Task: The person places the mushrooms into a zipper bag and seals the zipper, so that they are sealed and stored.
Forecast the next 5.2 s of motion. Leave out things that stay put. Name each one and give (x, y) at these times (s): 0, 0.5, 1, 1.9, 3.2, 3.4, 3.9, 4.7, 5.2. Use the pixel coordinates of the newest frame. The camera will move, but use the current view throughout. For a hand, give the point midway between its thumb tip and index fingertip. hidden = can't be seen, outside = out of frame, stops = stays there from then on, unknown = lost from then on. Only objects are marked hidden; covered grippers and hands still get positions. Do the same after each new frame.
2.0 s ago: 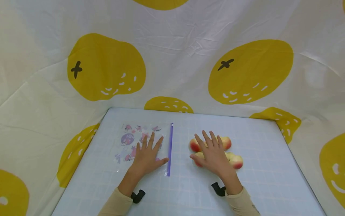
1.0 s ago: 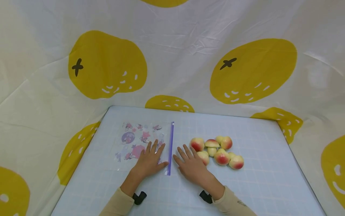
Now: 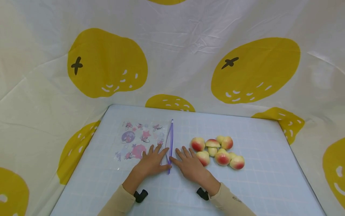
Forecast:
left hand: (169, 158) (165, 155) (165, 155) (161, 155) (164, 156) stops

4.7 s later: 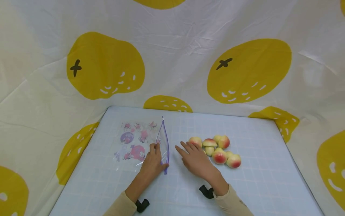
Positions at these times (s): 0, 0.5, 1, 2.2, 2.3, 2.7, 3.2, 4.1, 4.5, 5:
yellow and red toy mushroom: (233, 160) (233, 160) (233, 160) (233, 160) (233, 160) (233, 159) (236, 151) (199, 136) (176, 137) (167, 139)
right hand: (179, 155) (201, 145) (225, 146) (234, 158) (234, 158) (235, 158) (237, 151) (200, 137) (177, 138) (167, 138)

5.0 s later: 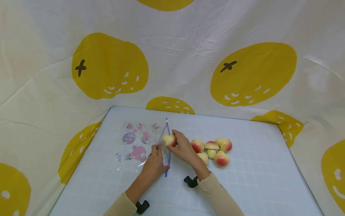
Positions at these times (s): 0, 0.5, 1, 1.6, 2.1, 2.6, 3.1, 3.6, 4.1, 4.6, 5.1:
yellow and red toy mushroom: (169, 140) (168, 139) (166, 138) (156, 136) stops
right hand: (169, 139) (168, 136) (167, 137) (167, 137) (171, 139) (182, 138) (196, 137) (217, 134) (231, 135) (230, 141) (228, 143)

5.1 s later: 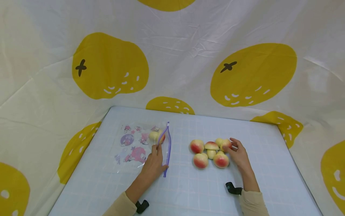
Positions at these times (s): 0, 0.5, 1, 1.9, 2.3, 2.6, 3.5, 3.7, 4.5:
yellow and red toy mushroom: (157, 136) (157, 136) (157, 136) (157, 136) (157, 136) (157, 136) (153, 135) (152, 134) (147, 130)
yellow and red toy mushroom: (224, 145) (224, 144) (225, 138) (210, 135) (197, 133) (185, 134) (168, 140) (167, 140) (159, 139)
right hand: (228, 143) (229, 143) (230, 138) (213, 134) (200, 133) (187, 134) (170, 138) stops

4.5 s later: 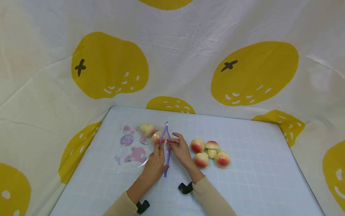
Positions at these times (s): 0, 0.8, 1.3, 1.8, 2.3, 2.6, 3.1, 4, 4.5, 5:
yellow and red toy mushroom: (222, 159) (222, 159) (222, 159) (222, 159) (222, 159) (222, 159) (222, 159) (223, 158) (224, 155) (211, 147)
right hand: (170, 140) (182, 139) (195, 139) (216, 140) (229, 144) (229, 147) (225, 156) (226, 156) (227, 152) (214, 146)

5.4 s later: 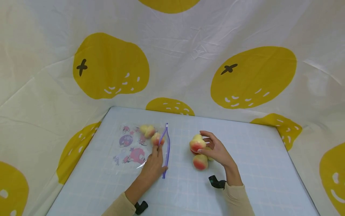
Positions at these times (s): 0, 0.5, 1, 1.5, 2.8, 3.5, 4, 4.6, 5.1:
yellow and red toy mushroom: (147, 130) (147, 130) (147, 130) (147, 130) (140, 132) (136, 132) stops
yellow and red toy mushroom: (158, 139) (158, 139) (158, 139) (156, 139) (148, 139) (144, 139) stops
yellow and red toy mushroom: (198, 143) (182, 139) (171, 141) (167, 143) (161, 138) (157, 137) stops
right hand: (199, 142) (182, 138) (171, 139) (167, 141) (170, 139) (167, 139) (171, 138) (182, 136) (198, 136)

